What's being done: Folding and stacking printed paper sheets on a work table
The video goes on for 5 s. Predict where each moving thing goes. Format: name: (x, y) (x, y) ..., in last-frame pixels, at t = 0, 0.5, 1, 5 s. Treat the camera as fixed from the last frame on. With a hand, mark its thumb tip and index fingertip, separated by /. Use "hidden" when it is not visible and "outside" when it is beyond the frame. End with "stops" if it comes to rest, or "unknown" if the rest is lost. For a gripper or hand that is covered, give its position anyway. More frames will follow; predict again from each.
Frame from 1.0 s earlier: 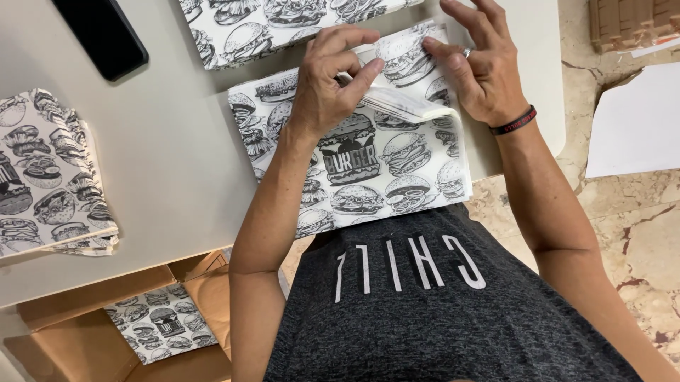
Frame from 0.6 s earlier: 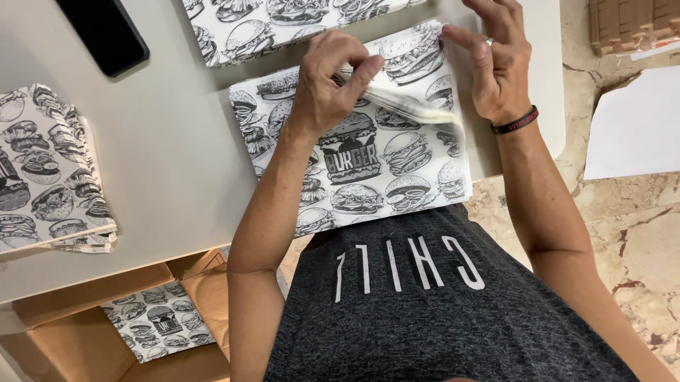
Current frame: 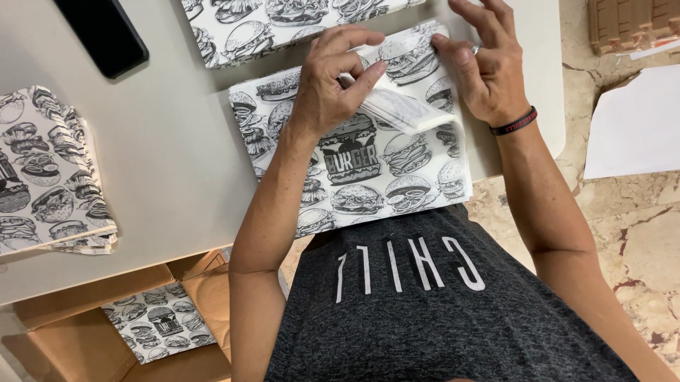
stack of burger-print paper sheets: (350, 136) (350, 147) (358, 145) (343, 156)
thick stack of burger-print paper sheets: (300, 16) (300, 16) (300, 16) outside
left hand: (382, 69)/(359, 90) (379, 82)/(383, 57) (268, 139)/(216, 113) (278, 58)/(255, 11)
right hand: (461, 50)/(433, 41) (503, 98)/(456, 31) (447, 105)/(441, 96) unknown

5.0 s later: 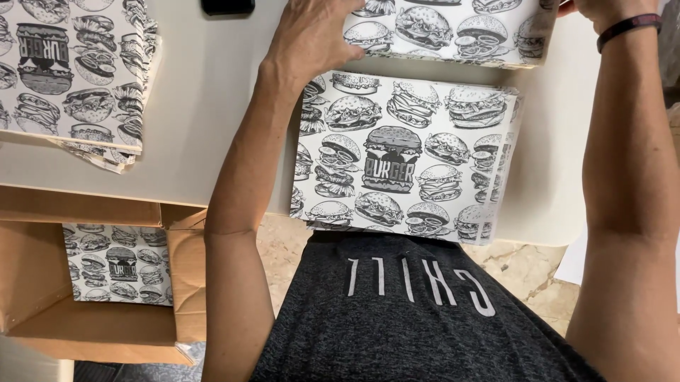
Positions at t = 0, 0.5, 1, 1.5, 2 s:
stack of burger-print paper sheets: (402, 155) (402, 155) (402, 155) (402, 155) (386, 158)
thick stack of burger-print paper sheets: (441, 21) (425, 28) (410, 54) stops
left hand: (362, 54)/(363, 6) (330, 56)/(300, 32) (329, 86)/(314, 43) (298, 127)/(271, 97) (291, 137)/(272, 116)

